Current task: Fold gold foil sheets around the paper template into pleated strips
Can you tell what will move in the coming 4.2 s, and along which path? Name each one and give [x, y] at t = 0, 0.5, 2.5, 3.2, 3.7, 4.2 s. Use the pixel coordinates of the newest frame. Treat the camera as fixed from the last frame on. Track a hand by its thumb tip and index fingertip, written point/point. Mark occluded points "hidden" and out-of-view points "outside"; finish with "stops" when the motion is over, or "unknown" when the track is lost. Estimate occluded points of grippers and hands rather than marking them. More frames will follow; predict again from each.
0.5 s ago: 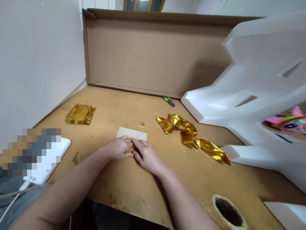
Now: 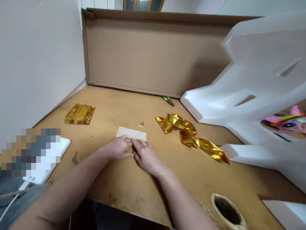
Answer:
right hand: [135, 151]/[129, 138] [136, 151]/[130, 140] [146, 152]/[139, 144] [128, 153]/[127, 139] [131, 155]/[130, 140] [133, 155]/[131, 140]

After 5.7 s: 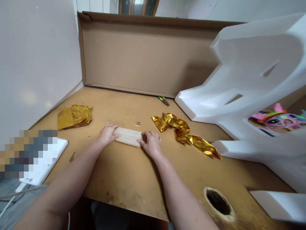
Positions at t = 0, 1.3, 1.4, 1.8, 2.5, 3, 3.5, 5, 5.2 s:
gold foil sheet with paper backing: [128, 137] [128, 140] [128, 140] [131, 141] [128, 139] [126, 143] [127, 140] [129, 135] [129, 135]
left hand: [118, 135]/[119, 129] [120, 137]/[121, 137] [122, 139]/[122, 138] [131, 147]/[133, 141] [126, 147]/[126, 139] [125, 141]/[121, 139] [122, 147]/[132, 147] [132, 155]/[127, 137] [130, 155]/[124, 136]
right hand: [139, 139]/[140, 135] [138, 141]/[134, 140] [138, 141]/[134, 140] [136, 142]/[133, 140] [132, 148]/[131, 137] [124, 157]/[126, 151] [132, 148]/[128, 139] [127, 147]/[132, 136] [129, 146]/[136, 135]

